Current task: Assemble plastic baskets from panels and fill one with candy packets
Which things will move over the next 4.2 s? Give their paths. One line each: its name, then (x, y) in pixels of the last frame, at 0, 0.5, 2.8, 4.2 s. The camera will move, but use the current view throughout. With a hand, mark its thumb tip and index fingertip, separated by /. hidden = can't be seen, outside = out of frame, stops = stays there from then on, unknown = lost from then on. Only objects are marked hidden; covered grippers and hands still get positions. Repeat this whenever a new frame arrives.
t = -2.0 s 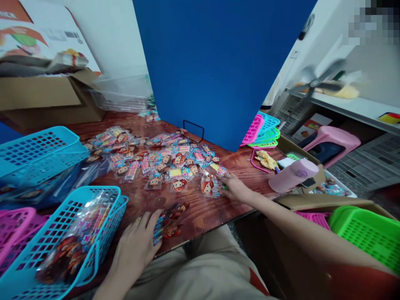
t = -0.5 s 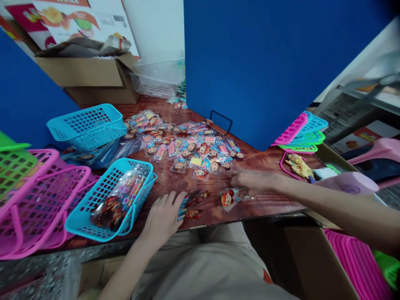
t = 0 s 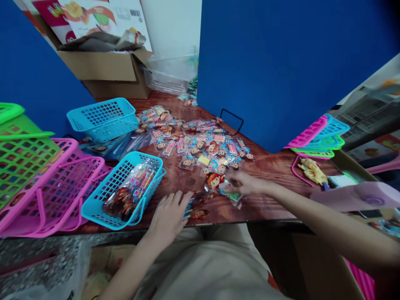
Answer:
red-haired girl candy packet with green sticks: (223, 187) (219, 187) (222, 196) (223, 191)
left hand: (182, 215)/(190, 194) (179, 219)/(189, 198) (177, 217)/(188, 197) (175, 220)/(189, 200)
right hand: (224, 187)/(230, 184) (224, 188)/(227, 186) (231, 189)/(222, 188) (234, 194)/(230, 189)

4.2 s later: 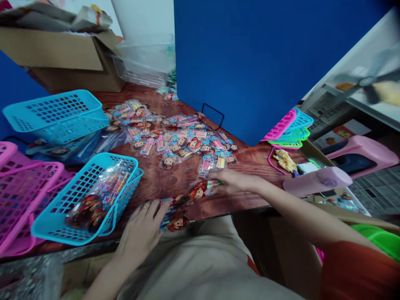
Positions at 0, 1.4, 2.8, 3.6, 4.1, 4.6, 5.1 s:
bundle of cartoon candy packets: (173, 215) (173, 214) (180, 186) (180, 183) (186, 178) (188, 180) (186, 189)
left hand: (155, 225)/(169, 201) (157, 223)/(170, 200) (189, 187)/(182, 178) (188, 199)/(172, 169) (192, 196)/(175, 168) unknown
right hand: (215, 191)/(211, 186) (244, 185)/(230, 181) unknown

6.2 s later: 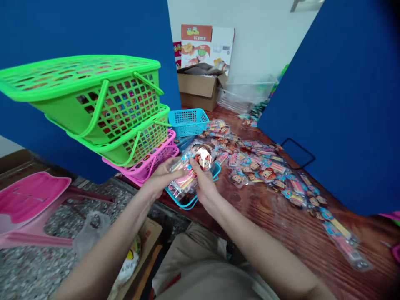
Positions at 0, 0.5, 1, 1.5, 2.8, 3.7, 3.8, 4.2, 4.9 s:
light blue plastic basket with handles: (193, 185) (193, 185) (193, 185) (206, 188) (217, 188) (217, 187) (215, 184) (213, 183) (202, 166)
bundle of cartoon candy packets: (191, 170) (190, 169) (191, 174) (207, 184) (219, 185) (219, 182) (221, 181) (219, 180) (209, 159)
left hand: (190, 170)/(185, 158) (188, 176)/(179, 161) (190, 181)/(185, 163) (206, 192)/(208, 170) (226, 196)/(221, 173) (222, 193)/(226, 172) (223, 193)/(226, 174) (221, 202)/(225, 174) (227, 180)/(220, 153)
right hand: (191, 158)/(193, 156) (201, 161)/(215, 146) (192, 168)/(190, 154) (210, 177)/(218, 175) (232, 192)/(227, 177) (237, 189)/(235, 174) (254, 171)/(251, 161) (253, 172)/(256, 161) (281, 201)/(274, 195)

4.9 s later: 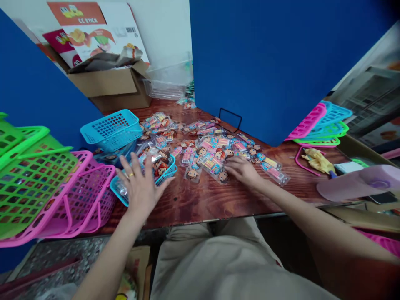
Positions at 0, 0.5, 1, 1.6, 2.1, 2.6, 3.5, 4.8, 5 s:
bundle of cartoon candy packets: (149, 165) (142, 172) stops
stack of cartoon candy packets: hidden hidden (190, 189) (196, 193) (195, 189) (197, 211) stops
red-haired girl candy packet with pink sticks: hidden hidden hidden (209, 148) (217, 171) (221, 181) (206, 165) hidden hidden
left hand: (173, 177)/(152, 156) (208, 189)/(206, 186) (192, 181)/(191, 177) (192, 204)/(202, 201) (199, 194)/(205, 189) (194, 200)/(202, 195) (208, 204)/(213, 203) (203, 215)/(212, 209) (200, 218)/(210, 211)
right hand: (226, 168)/(221, 166) (216, 180)/(216, 174) (204, 179)/(211, 174) (209, 157)/(206, 155) (217, 170)/(216, 168) (220, 177)/(220, 176) (216, 172)/(215, 173) (214, 144)/(215, 134) (217, 155)/(215, 147)

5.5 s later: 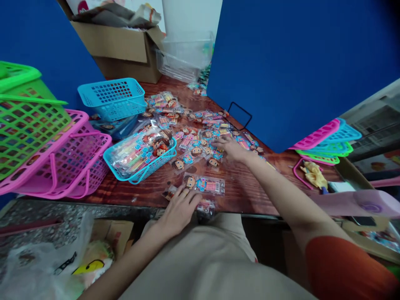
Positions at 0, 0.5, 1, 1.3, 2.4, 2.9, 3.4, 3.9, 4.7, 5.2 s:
stack of cartoon candy packets: (192, 201) (193, 198) (198, 193) (189, 194) (189, 194) (189, 194) (189, 194) (189, 194) (189, 194) (202, 196)
red-haired girl candy packet with pink sticks: hidden hidden hidden hidden hidden hidden hidden (209, 154) (211, 156) (204, 184)
left hand: (190, 204)/(200, 199) (193, 202)/(202, 198) (195, 196)/(206, 183) (193, 196)/(202, 192) (183, 194)/(191, 186) (182, 194)/(191, 186) (187, 192)/(191, 186) (188, 193)/(192, 186) (195, 199)/(201, 194) (200, 203)/(207, 198)
right hand: (225, 153)/(213, 146) (210, 181)/(210, 180) (221, 154)/(220, 150) (214, 160)/(219, 150) (218, 126)/(217, 125) (199, 119)/(197, 119) (197, 144)/(198, 134) (211, 155)/(211, 152) (213, 163)/(213, 156) (227, 162)/(232, 157)

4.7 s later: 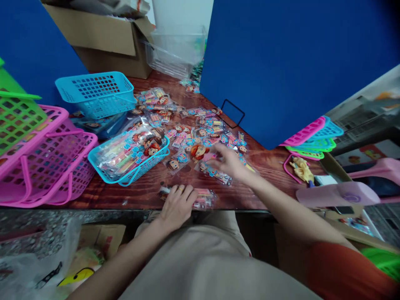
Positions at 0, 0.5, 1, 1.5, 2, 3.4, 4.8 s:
stack of cartoon candy packets: (190, 197) (197, 196) (196, 194) (198, 191) (190, 197) (196, 194) (191, 198)
red-haired girl candy packet with pink sticks: (205, 155) (199, 183) (199, 184) (199, 183) (194, 179) hidden hidden
brown-haired character candy packet: (215, 172) (215, 172) (215, 172) (216, 167) (206, 193) hidden hidden
left hand: (190, 199)/(196, 194) (195, 204)/(202, 198) (197, 204)/(201, 201) (193, 204)/(200, 199) (192, 209)/(197, 202) (193, 206)/(204, 187) (186, 206)/(196, 182)
right hand: (208, 162)/(208, 155) (221, 161)/(226, 155) (217, 176)/(216, 161) (218, 174)/(223, 168) (202, 200)/(194, 194) (210, 169)/(212, 172) (207, 194)/(197, 186)

